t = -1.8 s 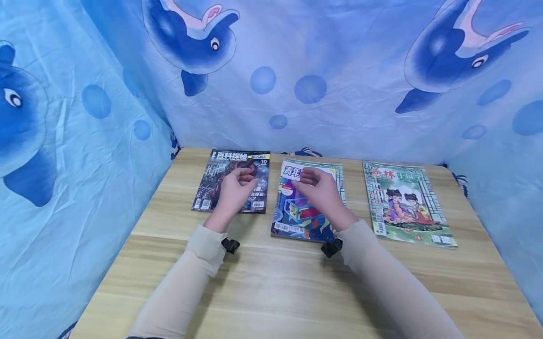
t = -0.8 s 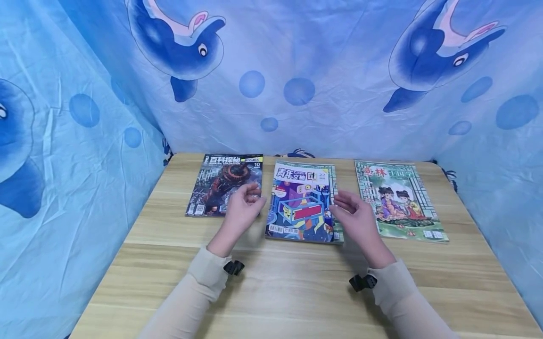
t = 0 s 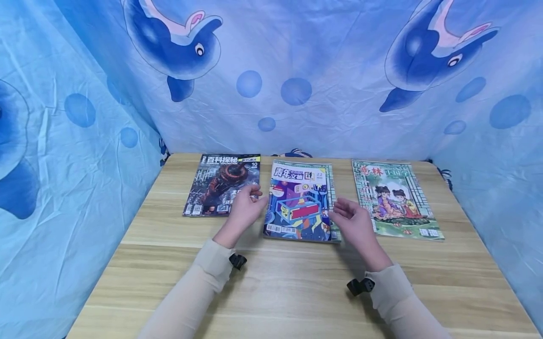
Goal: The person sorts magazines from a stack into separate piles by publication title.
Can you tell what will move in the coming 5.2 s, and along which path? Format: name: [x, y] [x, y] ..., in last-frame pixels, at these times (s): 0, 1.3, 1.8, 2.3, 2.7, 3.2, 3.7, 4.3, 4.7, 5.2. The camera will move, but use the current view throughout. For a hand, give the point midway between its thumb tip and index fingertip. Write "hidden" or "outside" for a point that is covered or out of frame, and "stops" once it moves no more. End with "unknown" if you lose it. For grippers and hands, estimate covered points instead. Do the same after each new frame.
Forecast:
purple illustrated magazine: [297, 202] [297, 202] [298, 202] [295, 200] [295, 200] [296, 200] [296, 203] [273, 218] [256, 232] [233, 254]
left hand: [259, 192] [264, 174] [268, 174] [267, 174] [267, 173] [266, 174] [264, 175] [241, 186] [224, 199] [204, 219]
right hand: [330, 206] [326, 213] [324, 211] [322, 211] [322, 210] [322, 211] [320, 215] [297, 233] [281, 248] [257, 272]

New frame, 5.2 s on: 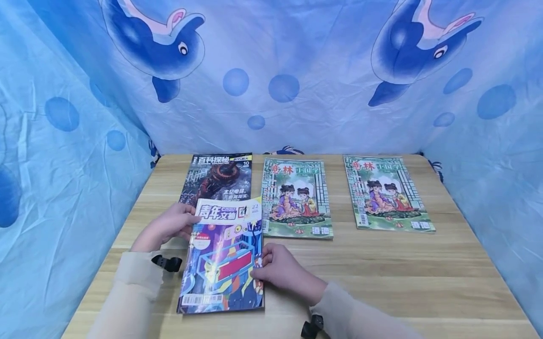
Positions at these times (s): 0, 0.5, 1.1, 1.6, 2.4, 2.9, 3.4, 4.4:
purple illustrated magazine: [224, 254] [213, 274] stops
left hand: [195, 220] [187, 238] [181, 243] [182, 238] [218, 190] [247, 183] [256, 185] [261, 195]
right hand: [249, 272] [236, 291] [232, 297] [239, 296] [277, 226] [316, 192] [325, 191] unknown

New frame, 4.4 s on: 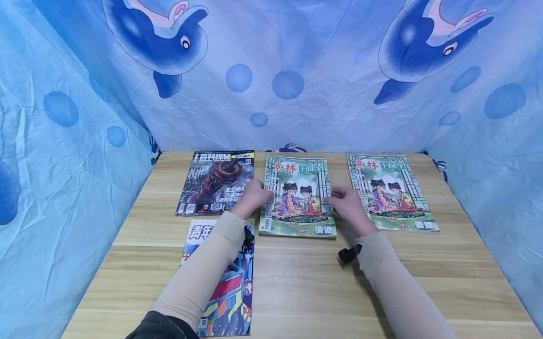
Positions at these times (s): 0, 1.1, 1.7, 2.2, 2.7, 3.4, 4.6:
green magazine with two girls on the cover: [297, 196] [298, 192] [316, 184] [347, 185] [379, 187] [399, 191] [393, 191]
left hand: [264, 193] [266, 183] [279, 179] [309, 179] [342, 181] [362, 196] [355, 199]

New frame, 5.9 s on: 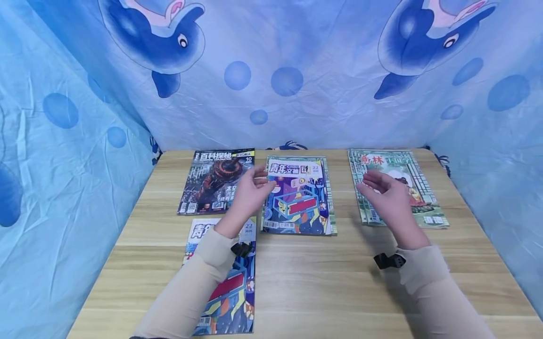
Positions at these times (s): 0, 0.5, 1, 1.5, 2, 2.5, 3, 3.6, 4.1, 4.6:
left hand: [266, 174] [253, 181] [255, 183] [258, 178] [264, 170] [265, 165] [265, 165] [265, 168] [270, 172] [266, 172]
right hand: [360, 177] [344, 186] [336, 200] [328, 207] [325, 211] stops

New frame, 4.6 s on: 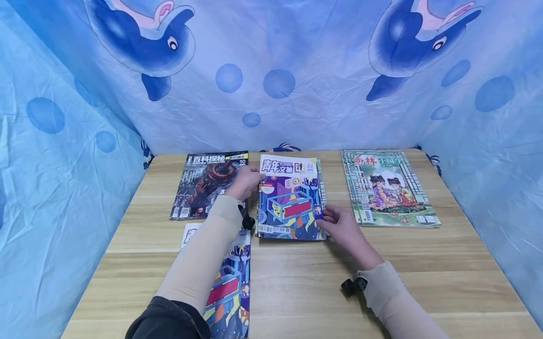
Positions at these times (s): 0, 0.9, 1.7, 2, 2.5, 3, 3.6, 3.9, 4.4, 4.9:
purple illustrated magazine: [290, 198] [278, 210] [246, 241] [234, 259] [217, 278] stops
left hand: [260, 174] [246, 184] [212, 212] [201, 229] [188, 248] [183, 252] [180, 239] [181, 215] [225, 195] [253, 186]
right hand: [318, 214] [307, 226] [275, 257] [263, 277] [246, 301] [244, 304] [251, 293] [261, 267] [286, 221] [317, 194]

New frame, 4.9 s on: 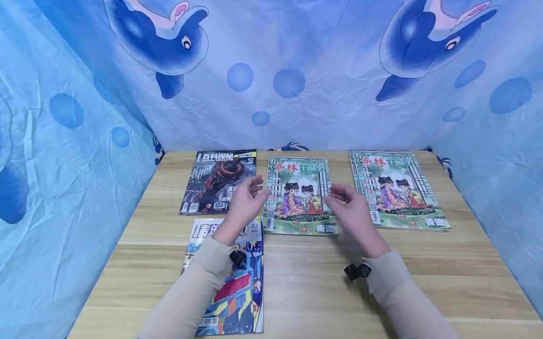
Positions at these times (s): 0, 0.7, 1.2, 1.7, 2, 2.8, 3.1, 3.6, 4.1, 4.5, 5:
green magazine with two girls on the cover: [300, 195] [300, 195] [300, 195] [300, 195] [300, 195] [298, 195] [299, 195] [300, 194] [301, 192] [301, 189] [316, 184]
left hand: [260, 183] [260, 182] [256, 182] [258, 184] [261, 187] [266, 192] [267, 189] [269, 187] [271, 183] [272, 180] [284, 181]
right hand: [323, 193] [336, 188] [336, 188] [334, 188] [331, 189] [326, 190] [325, 191] [326, 190] [327, 191] [327, 190] [342, 190]

